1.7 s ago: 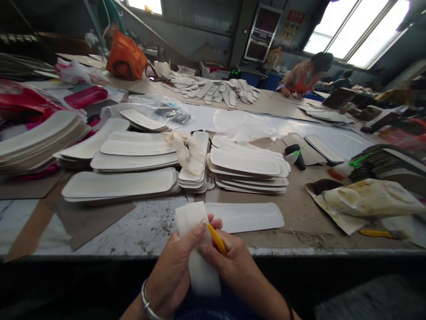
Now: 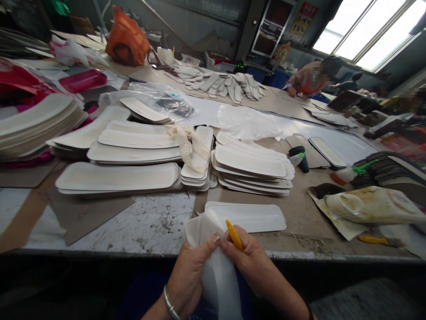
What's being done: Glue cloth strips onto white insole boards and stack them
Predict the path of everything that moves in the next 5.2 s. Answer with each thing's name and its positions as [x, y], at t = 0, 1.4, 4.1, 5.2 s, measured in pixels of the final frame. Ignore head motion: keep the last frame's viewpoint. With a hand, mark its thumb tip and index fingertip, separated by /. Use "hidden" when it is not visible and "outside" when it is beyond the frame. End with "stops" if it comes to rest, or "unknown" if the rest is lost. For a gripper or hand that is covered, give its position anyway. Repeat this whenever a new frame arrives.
yellow-handled glue brush: [235, 237] [230, 208] [312, 235] [304, 216]
bundle of white cloth strips: [205, 253] [197, 240] [199, 249] [201, 223]
white insole board: [245, 217] [244, 217] [253, 220] [251, 203]
thin white cloth strip: [225, 267] [242, 219] [253, 220] [251, 202]
left hand: [223, 233]/[222, 230] [217, 216]/[205, 226] [220, 217]/[210, 225] [216, 196]/[200, 209]
right hand: [219, 239]/[227, 251] [226, 215]/[229, 220] [291, 214]/[295, 222] [291, 196]/[291, 209]

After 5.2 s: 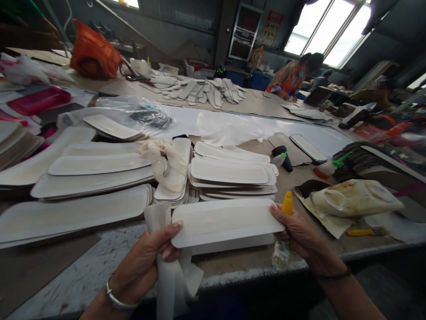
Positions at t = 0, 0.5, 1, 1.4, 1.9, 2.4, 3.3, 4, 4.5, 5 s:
yellow-handled glue brush: [285, 227] [280, 239] [282, 260] [284, 261] [278, 261] [280, 246] [286, 258] [280, 232] [285, 203] [286, 213]
bundle of white cloth strips: [166, 262] [183, 286] [180, 312] [168, 301] [178, 291] [190, 278] [174, 276] [171, 250] [172, 236] [176, 270]
white insole board: [228, 222] [218, 225] [211, 244] [216, 243] [223, 238] [219, 224] [220, 234] [227, 214] [227, 198] [217, 223]
thin white cloth strip: [228, 220] [218, 224] [211, 243] [216, 242] [223, 237] [219, 223] [220, 233] [227, 213] [227, 197] [217, 223]
left hand: [184, 224]/[168, 242] [188, 231]/[181, 246] [179, 237]/[169, 247] [168, 235]/[153, 254] [180, 234]/[172, 248] [196, 229]/[187, 248] [173, 222]/[159, 239] [182, 212]/[170, 227] [182, 197]/[171, 222] [190, 218]/[181, 234]
right hand: [269, 206]/[273, 218] [261, 217]/[263, 224] [262, 237]/[261, 237] [264, 237]/[262, 236] [268, 229]/[267, 239] [264, 223]/[263, 229] [269, 232]/[266, 231] [274, 205]/[271, 219] [271, 182]/[274, 199] [262, 211]/[269, 201]

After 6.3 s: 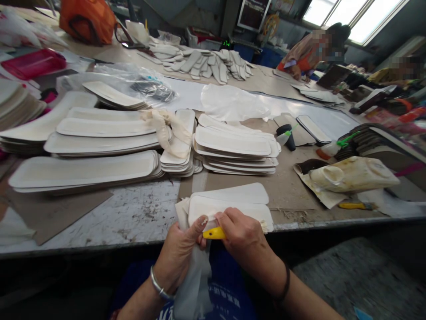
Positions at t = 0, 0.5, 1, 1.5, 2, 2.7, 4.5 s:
yellow-handled glue brush: [218, 233] [232, 209] [223, 225] [233, 211] [229, 217] [234, 218] [296, 209]
bundle of white cloth strips: [194, 265] [197, 265] [196, 260] [194, 264] [192, 262] [189, 257] [180, 207]
white insole board: [230, 214] [233, 215] [232, 214] [232, 217] [230, 215] [228, 214] [229, 202]
thin white cloth strip: [223, 211] [217, 205] [214, 207] [215, 210] [213, 210] [218, 211] [229, 201]
left hand: [210, 215]/[203, 235] [216, 219]/[205, 238] [213, 220]/[205, 237] [212, 218]/[203, 242] [210, 216]/[202, 237] [208, 216]/[199, 236] [198, 191]/[186, 211]
right hand: [223, 222]/[217, 223] [227, 209]/[229, 218] [228, 217]/[220, 218] [228, 215]/[225, 220] [223, 219]/[222, 225] [228, 219]/[225, 225] [288, 186]/[279, 198]

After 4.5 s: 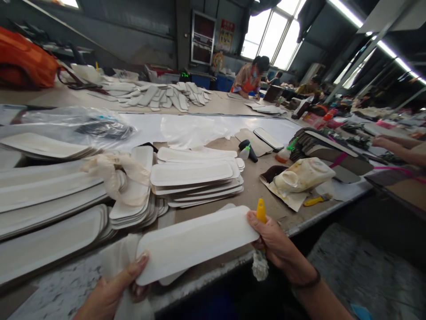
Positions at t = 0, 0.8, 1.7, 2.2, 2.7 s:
yellow-handled glue brush: [260, 234] [235, 153] [243, 148] [236, 149] [258, 172]
bundle of white cloth strips: [128, 283] [120, 245] [146, 266] stops
white insole board: [198, 243] [198, 169] [206, 167] [201, 167] [202, 167]
thin white cloth strip: [198, 242] [198, 169] [206, 167] [201, 167] [202, 167]
left hand: [152, 250]/[140, 282] [148, 214]/[126, 246] [164, 256]/[154, 275] unknown
right hand: [246, 212]/[246, 223] [232, 154]/[236, 159] [239, 149]/[242, 154] [237, 153]/[239, 157] [253, 152]/[242, 167]

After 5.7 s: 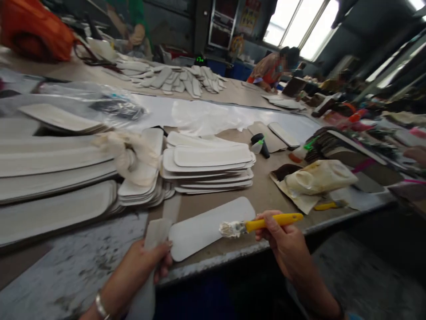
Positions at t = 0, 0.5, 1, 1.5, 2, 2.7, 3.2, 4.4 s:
yellow-handled glue brush: [261, 224] [219, 233] [239, 222] [257, 215] [249, 221] [217, 239] [226, 240] [193, 269]
bundle of white cloth strips: hidden [136, 285] [143, 274] [150, 257] [152, 257] [140, 280] [140, 282] [147, 265]
right hand: [265, 215]/[260, 218] [213, 225]/[215, 230] [234, 217]/[235, 219] [252, 214]/[250, 214] [244, 224]/[240, 221] [208, 234]/[209, 238] [223, 232]/[222, 237] [186, 276]/[180, 272]

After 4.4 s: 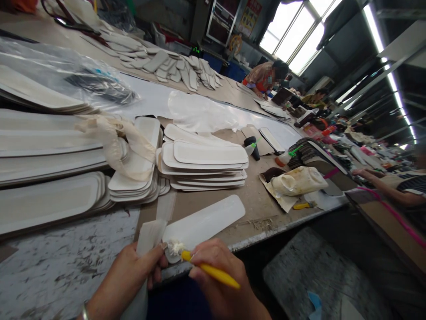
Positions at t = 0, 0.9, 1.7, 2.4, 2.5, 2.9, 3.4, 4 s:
yellow-handled glue brush: [202, 265] [206, 244] [234, 248] [220, 280] [221, 281] [263, 254] [248, 263] [187, 215]
bundle of white cloth strips: [145, 262] [141, 279] [162, 281] [175, 303] [178, 302] [150, 315] [140, 296] [132, 279]
thin white cloth strip: hidden hidden hidden [202, 248] [204, 247] [249, 264] [238, 290] [204, 238]
left hand: [171, 242]/[165, 266] [171, 243]/[165, 264] [189, 259]/[190, 264] [204, 266]/[202, 272] unknown
right hand: [195, 272]/[188, 269] [211, 235]/[208, 238] [227, 246]/[221, 260] [203, 260]/[203, 258] [205, 257]/[204, 259] [249, 235]/[249, 233] [232, 270]/[241, 280] [179, 223]/[186, 229]

